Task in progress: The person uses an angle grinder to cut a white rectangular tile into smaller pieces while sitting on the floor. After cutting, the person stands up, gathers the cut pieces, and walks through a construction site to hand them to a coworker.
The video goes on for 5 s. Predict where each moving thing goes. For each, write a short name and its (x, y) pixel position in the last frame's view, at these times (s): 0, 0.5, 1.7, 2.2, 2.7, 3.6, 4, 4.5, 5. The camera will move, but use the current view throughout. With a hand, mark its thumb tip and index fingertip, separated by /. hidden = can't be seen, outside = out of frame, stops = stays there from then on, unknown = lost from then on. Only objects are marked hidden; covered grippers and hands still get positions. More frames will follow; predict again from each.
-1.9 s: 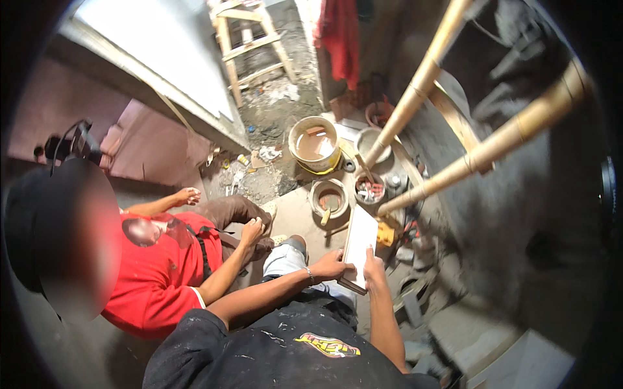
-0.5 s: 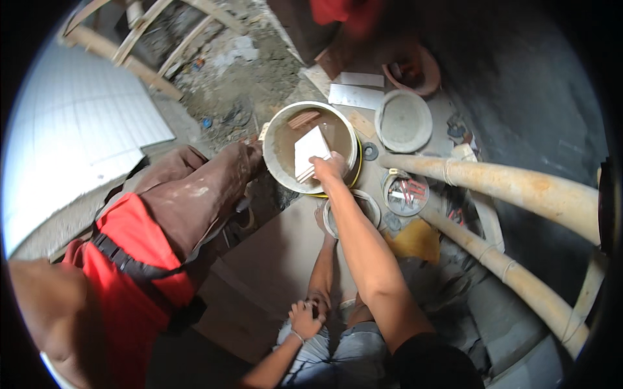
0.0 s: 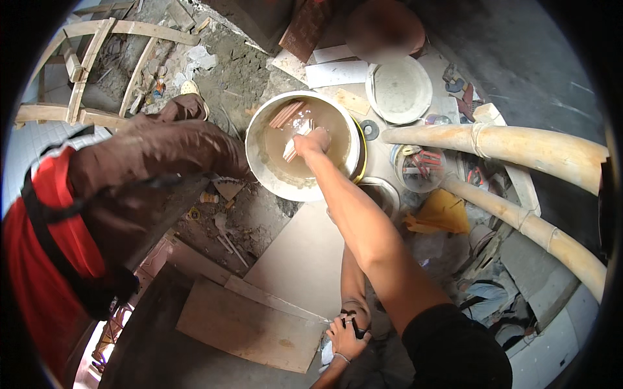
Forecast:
stack of white tile pieces: (296, 143) (298, 129) (280, 179) (280, 179) hidden hidden hidden hidden hidden
right hand: (295, 136)/(305, 138) (305, 119)/(318, 121) (439, 291)/(439, 292) (336, 312)/(344, 306) (191, 313)/(191, 304) (98, 244)/(97, 238) (83, 263)/(85, 260) (73, 279)/(74, 277) (69, 267)/(70, 265)

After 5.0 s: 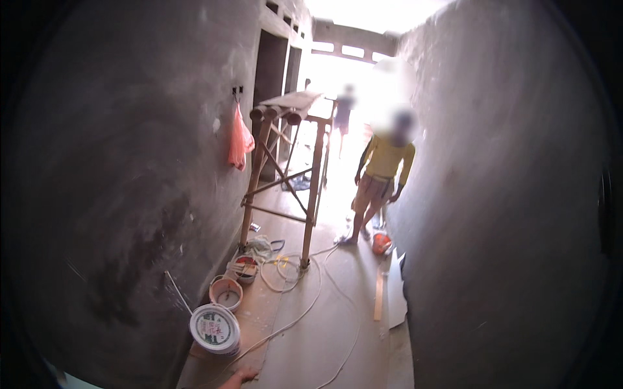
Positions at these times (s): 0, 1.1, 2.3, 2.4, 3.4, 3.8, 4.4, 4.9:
bamboo scaffold with plank top: (287, 160) (287, 160) (287, 160) (287, 160) (287, 160) (299, 132) (286, 141) (284, 145)
left hand: (257, 373)/(252, 375) (289, 303)/(287, 306) (271, 175)/(271, 177) (270, 164)/(269, 165) (275, 148)/(269, 148) (274, 156)/(270, 156) (278, 160)/(265, 161) (267, 167)/(266, 170)
right hand: (345, 379)/(345, 378) (352, 319)/(355, 319) (360, 153)/(360, 150) (358, 151)/(359, 150) (316, 163)/(329, 162) (311, 152)/(317, 152) (309, 156)/(316, 157) (310, 155)/(316, 152)

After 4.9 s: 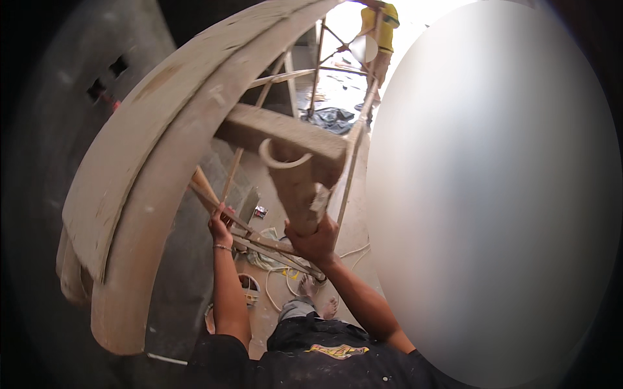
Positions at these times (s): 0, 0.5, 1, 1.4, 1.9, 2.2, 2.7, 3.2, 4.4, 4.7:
bamboo scaffold with plank top: (258, 131) (275, 121) (295, 99) (316, 68) (336, 53) (336, 45) (359, 46) (369, 30) (382, 21) (381, 19)
left hand: (222, 204)/(224, 204) (216, 202)/(223, 198) (228, 194)/(236, 192) (240, 160)/(247, 158) (265, 120)/(271, 121) (284, 105)/(290, 106) (310, 93)/(314, 96) (318, 80)/(322, 83) (344, 59)/(346, 62) (348, 55)/(349, 58)
right hand: (288, 224)/(306, 206) (277, 237)/(292, 214) (286, 195)/(303, 173) (330, 135)/(341, 119) (358, 91)/(366, 83) (353, 78)/(361, 73) (376, 70)/(383, 66) (387, 56)/(392, 51) (400, 34)/(402, 33) (399, 31)/(401, 30)

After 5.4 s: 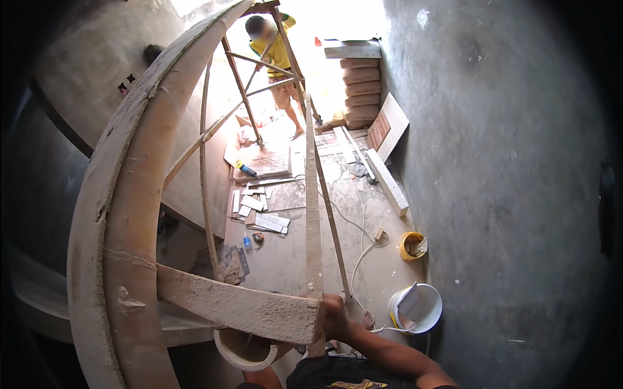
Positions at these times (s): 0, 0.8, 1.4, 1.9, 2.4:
bamboo scaffold with plank top: (219, 190) (221, 176) (226, 179) (213, 189) (207, 181)
left hand: (239, 313)/(246, 304) (219, 288)/(224, 279) (216, 290)/(217, 286) (157, 373)/(157, 354) outside
right hand: (298, 329)/(298, 303) (283, 288)/(283, 264) (274, 276)/(278, 254) (275, 270)/(278, 249) (273, 267)/(277, 243)

